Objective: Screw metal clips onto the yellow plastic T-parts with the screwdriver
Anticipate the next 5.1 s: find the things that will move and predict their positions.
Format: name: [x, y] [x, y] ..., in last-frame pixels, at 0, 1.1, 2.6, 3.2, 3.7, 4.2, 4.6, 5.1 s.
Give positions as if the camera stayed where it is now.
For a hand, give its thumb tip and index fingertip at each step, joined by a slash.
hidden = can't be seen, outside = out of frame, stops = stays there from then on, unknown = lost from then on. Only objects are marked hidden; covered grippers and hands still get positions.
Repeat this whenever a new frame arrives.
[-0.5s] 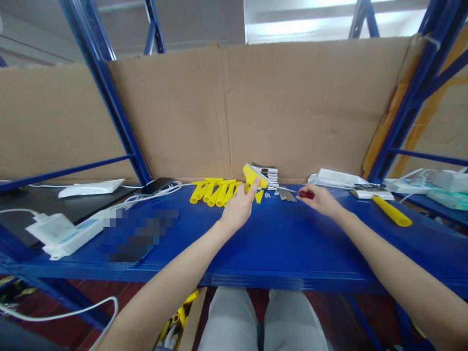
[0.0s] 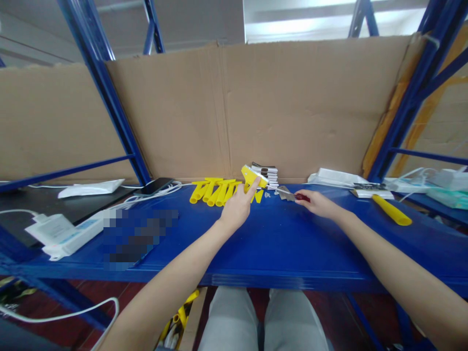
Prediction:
red-handled screwdriver: [297, 195] [292, 196] [292, 202] [290, 206] stops
yellow plastic T-handle: [249, 183] [235, 211] [234, 212] [234, 216] [235, 216] [236, 217] [236, 214] [237, 212]
left hand: [245, 196]/[256, 176] [246, 195]/[245, 179] [246, 197]/[243, 182] [252, 203]/[252, 189] [251, 203]/[250, 190] [250, 203]/[243, 187] [250, 198]/[241, 187] [246, 198]/[238, 189]
right hand: [295, 199]/[293, 200] [292, 199]/[295, 197] [294, 205]/[297, 207] [295, 208]/[293, 206] [294, 206]/[291, 202] [285, 182]/[285, 179] [274, 167]/[276, 172] [270, 168]/[272, 167]

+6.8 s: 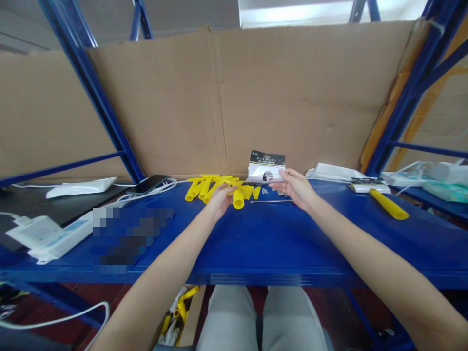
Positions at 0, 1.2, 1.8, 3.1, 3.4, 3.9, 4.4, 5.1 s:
yellow plastic T-handle: [238, 196] [263, 192] [266, 199] [258, 201] [253, 201] [247, 199] [250, 200] [269, 194]
black and white packaging card: [266, 168] [257, 176] [259, 170] [259, 174] [257, 174] [248, 171] [251, 171] [254, 161]
left hand: [237, 187]/[231, 180] [249, 171]/[247, 163] [243, 162]/[252, 164] [266, 194]/[253, 181] [263, 197]/[249, 174] [257, 193]/[236, 173] [261, 194]/[242, 171] [276, 201]/[252, 167]
right hand: [276, 168]/[279, 173] [269, 176]/[271, 182] [267, 168]/[274, 174] [270, 175]/[276, 172] [267, 172]/[273, 170] [255, 179]/[256, 171] [261, 179]/[260, 174] [259, 176]/[255, 167]

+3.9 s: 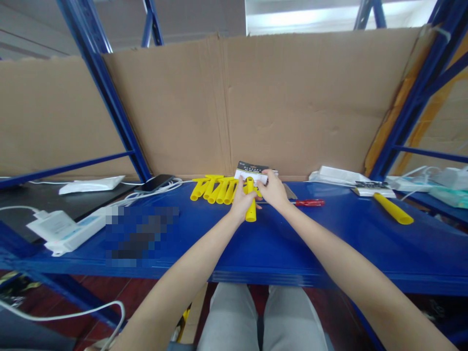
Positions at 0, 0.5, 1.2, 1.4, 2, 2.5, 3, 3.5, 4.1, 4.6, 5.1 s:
yellow plastic T-handle: [251, 200] [254, 200] [272, 195] [308, 184] [397, 195] [382, 200] [376, 205] [372, 194] [395, 200] [406, 206] [403, 206]
black and white packaging card: [252, 173] [255, 172] [258, 163] [285, 154] [372, 178] [362, 180] [355, 186] [360, 186] [361, 186] [366, 184] [371, 185]
left hand: [260, 194]/[240, 174] [264, 196]/[245, 172] [279, 202]/[256, 169] [280, 203]/[259, 169] [278, 211]/[268, 175] [281, 215]/[274, 180] [282, 216]/[276, 181] [282, 216]/[276, 181] [263, 198]/[268, 189] [239, 196]/[237, 186] [241, 198]/[239, 188]
right hand: [258, 180]/[260, 173] [264, 181]/[263, 175] [262, 177]/[259, 168] [292, 166]/[287, 162] [376, 179]/[382, 180] [366, 184]/[370, 184] [362, 189]/[364, 189] [368, 195]/[363, 189] [367, 194]/[369, 190] [352, 183]/[357, 179] [315, 184]/[310, 179]

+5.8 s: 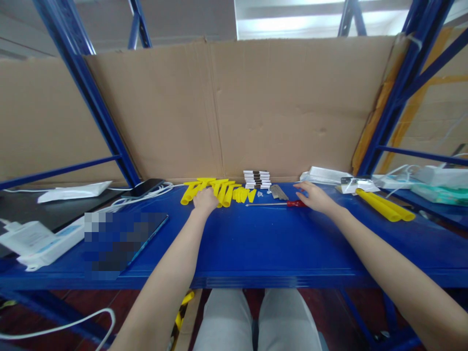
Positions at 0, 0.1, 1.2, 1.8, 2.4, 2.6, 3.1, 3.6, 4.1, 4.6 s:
yellow plastic T-handle: [208, 189] [208, 188] [209, 191] [213, 188] [228, 186] [230, 197] [232, 202] [235, 204] [240, 206] [243, 210]
flat metal blade: hidden hidden hidden hidden [276, 190] [274, 190] [274, 190] [278, 187] [265, 194] [262, 200]
left hand: [214, 197]/[214, 192] [214, 196]/[213, 191] [218, 187]/[216, 183] [221, 182]/[215, 183] [233, 185]/[232, 179] [235, 193]/[234, 185] [240, 205]/[242, 196] [242, 208]/[244, 198] [244, 210]/[248, 200] [247, 211]/[249, 205]
right hand: [297, 192]/[290, 187] [297, 192]/[290, 187] [298, 192]/[291, 188] [298, 193]/[291, 189] [281, 192]/[281, 195] [274, 193]/[278, 194] [273, 197]/[274, 195] [277, 186]/[280, 188] [265, 192]/[271, 195] [259, 201]/[269, 204]

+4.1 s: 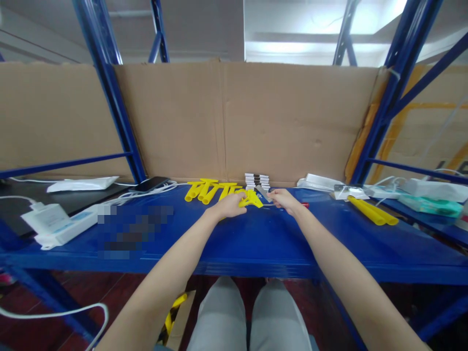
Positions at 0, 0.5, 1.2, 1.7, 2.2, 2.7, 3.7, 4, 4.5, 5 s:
flat metal blade: [264, 194] [261, 199] stops
left hand: [244, 208]/[248, 199] [246, 209]/[249, 204] [246, 209]/[252, 198] [247, 211]/[256, 195] stops
right hand: [264, 192]/[270, 195] [258, 200]/[267, 203] [256, 207]/[266, 210] stops

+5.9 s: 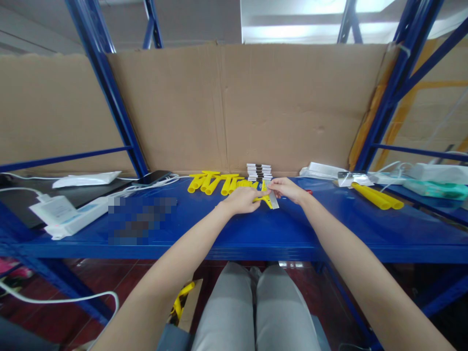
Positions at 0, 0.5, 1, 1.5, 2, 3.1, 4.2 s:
yellow plastic T-handle: [258, 199] [238, 188] [236, 186] [234, 186] [235, 186] [248, 195] [248, 193]
flat metal blade: [271, 197] [249, 183] [243, 179] [240, 178] [242, 179] [259, 190] [261, 189]
small yellow clamp plate: hidden [255, 187] [255, 187] [250, 188] [251, 187] [264, 182] [258, 186]
left hand: [259, 200]/[270, 192] [241, 189]/[246, 180] [236, 187]/[240, 178] [233, 185]/[235, 177] [236, 186]/[239, 178] [251, 198]/[258, 189] [251, 194]/[255, 191]
right hand: [264, 187]/[270, 190] [274, 180]/[273, 184] [265, 188]/[264, 190] [248, 190]/[250, 185] [251, 185]/[251, 184] [260, 175]/[261, 178] [256, 180]/[257, 184]

